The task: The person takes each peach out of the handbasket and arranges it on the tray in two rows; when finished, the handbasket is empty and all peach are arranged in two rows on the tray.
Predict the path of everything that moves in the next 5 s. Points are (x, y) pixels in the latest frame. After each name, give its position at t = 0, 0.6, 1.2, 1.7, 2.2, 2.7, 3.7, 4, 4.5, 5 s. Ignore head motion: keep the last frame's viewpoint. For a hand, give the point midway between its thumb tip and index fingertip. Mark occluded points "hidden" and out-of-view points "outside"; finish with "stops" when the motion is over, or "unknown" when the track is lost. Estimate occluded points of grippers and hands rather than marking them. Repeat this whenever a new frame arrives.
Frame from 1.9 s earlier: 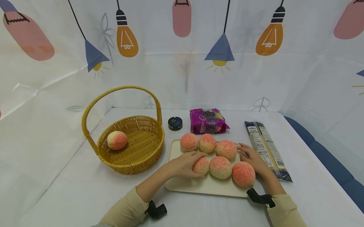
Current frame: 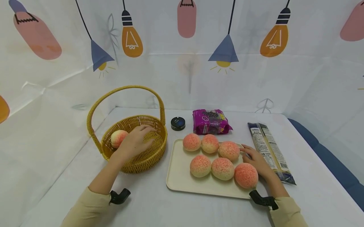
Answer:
pink and cream peach: (120, 139) (121, 137) (123, 138) (121, 138) (120, 139) (124, 139) (140, 135) (147, 135) (161, 141) (175, 150)
left hand: (154, 137) (130, 138) (126, 141) (126, 141) (126, 142) (130, 141) (147, 137) (153, 138) (167, 143) (182, 154)

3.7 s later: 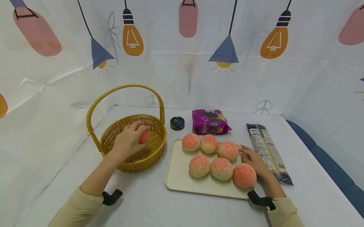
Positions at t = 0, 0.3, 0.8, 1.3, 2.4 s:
pink and cream peach: (140, 134) (147, 134) (161, 141) (175, 150) (180, 161)
left hand: (146, 137) (153, 137) (167, 143) (182, 153) (187, 165)

